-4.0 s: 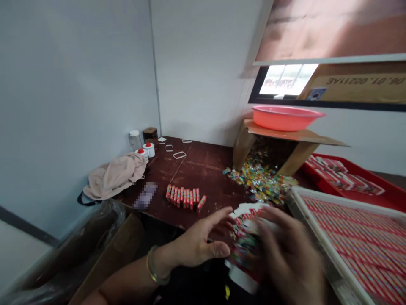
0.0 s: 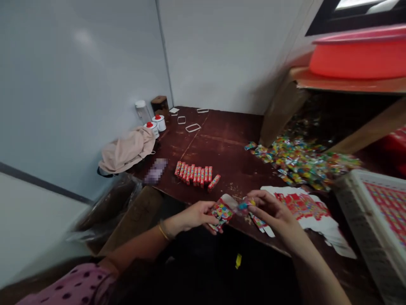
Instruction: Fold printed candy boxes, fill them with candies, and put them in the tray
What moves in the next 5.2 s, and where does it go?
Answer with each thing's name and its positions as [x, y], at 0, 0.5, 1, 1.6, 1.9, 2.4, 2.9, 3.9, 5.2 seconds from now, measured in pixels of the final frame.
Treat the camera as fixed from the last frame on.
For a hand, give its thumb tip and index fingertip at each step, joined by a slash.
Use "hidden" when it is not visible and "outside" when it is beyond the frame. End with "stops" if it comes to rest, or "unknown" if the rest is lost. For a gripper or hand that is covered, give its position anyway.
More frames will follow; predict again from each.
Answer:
row of red candy boxes: [193, 174] [193, 174] [193, 174] [193, 174] [193, 174] [193, 174] [199, 171] [206, 186] outside
red printed candy box: [214, 182] [214, 182] [214, 182] [214, 182] [214, 182] [214, 182] [214, 171] [224, 189] hidden
red printed candy box: [221, 213] [220, 218] [217, 220] [214, 212] [210, 211] [213, 204] [219, 171] [229, 190] hidden
small candy packet: [243, 206] [228, 217] hidden hidden hidden hidden hidden hidden hidden
left hand: [223, 224]/[226, 214] [227, 229]/[226, 217] [214, 202]/[225, 219] [218, 208]/[222, 210] [213, 207]/[219, 207] [209, 205]/[212, 187] [187, 166]/[187, 166] [190, 183]/[191, 179] outside
right hand: [249, 199]/[247, 192] [230, 214]/[228, 210] [228, 209]/[230, 205] [218, 210]/[213, 205] [217, 202]/[212, 200] [218, 192]/[217, 186] [217, 170]/[217, 171] [225, 191]/[228, 187] outside

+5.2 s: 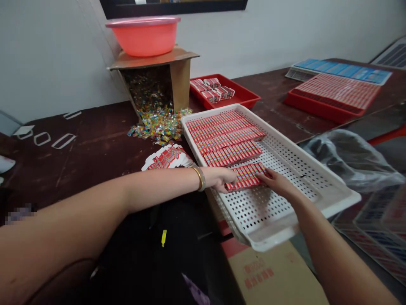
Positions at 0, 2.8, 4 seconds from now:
row of red candy boxes: [244, 176] [230, 175] [227, 175]
left hand: [237, 181]/[238, 173] [244, 196]/[237, 178] [245, 196]/[238, 178]
right hand: [255, 173]/[259, 171] [246, 178]/[242, 172] [267, 144]/[274, 150]

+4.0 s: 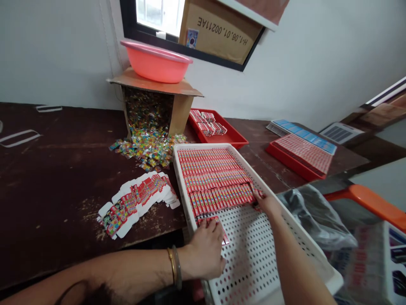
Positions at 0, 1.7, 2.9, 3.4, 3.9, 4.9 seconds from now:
red printed candy box: hidden hidden hidden hidden [105, 226] [25, 291]
left hand: [229, 263]/[223, 233] [231, 262]/[224, 232] [116, 289]/[131, 275] [91, 302]/[108, 282] outside/[64, 289] outside/[22, 294]

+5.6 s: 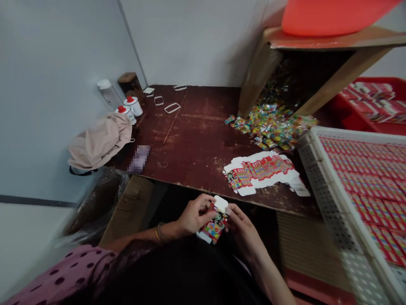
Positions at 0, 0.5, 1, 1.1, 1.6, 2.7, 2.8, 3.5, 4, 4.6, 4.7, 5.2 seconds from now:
red printed candy box: [214, 223] [206, 231] [204, 233] [202, 235] [205, 206] [204, 180] [206, 181] [204, 189] [205, 186] [194, 189] [196, 191] [189, 171]
left hand: [217, 213]/[215, 202] [209, 219]/[210, 211] [206, 231]/[214, 222] [208, 232]/[215, 221] [203, 217]/[208, 213] [210, 179]/[210, 176] [212, 184]/[211, 179] [202, 174]/[212, 187] [205, 183]/[210, 184] [202, 188]/[204, 185] [202, 185]/[204, 182] [189, 150]/[182, 146]
right hand: [228, 208]/[224, 210] [211, 223]/[207, 221] [210, 221]/[204, 218] [209, 232]/[202, 223] [209, 195]/[206, 199] unknown

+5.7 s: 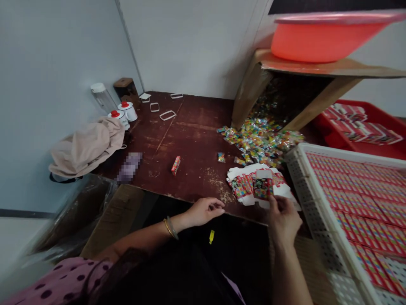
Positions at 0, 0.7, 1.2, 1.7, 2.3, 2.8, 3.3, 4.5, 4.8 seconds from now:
red printed candy box: [263, 188] [208, 219] [206, 233] [198, 251] [193, 254] [201, 215] [188, 195] [194, 200] [191, 193]
small candy packet: [221, 157] [221, 157] [221, 157] [221, 157] [221, 157] [221, 157] [208, 206] hidden hidden
left hand: [224, 211]/[226, 205] [215, 226]/[216, 222] [209, 224]/[207, 211] [200, 236]/[201, 228] [200, 249]/[205, 239] [201, 222]/[204, 212] [190, 197]/[193, 188] [196, 200]/[203, 197] [195, 200]/[198, 190]
right hand: [263, 194]/[264, 197] [209, 212]/[208, 213] [219, 219]/[219, 225] [202, 240]/[201, 239] [202, 245]/[194, 237] [212, 173]/[209, 171] [213, 210]/[211, 202] [199, 194]/[194, 192] [193, 194]/[192, 184]

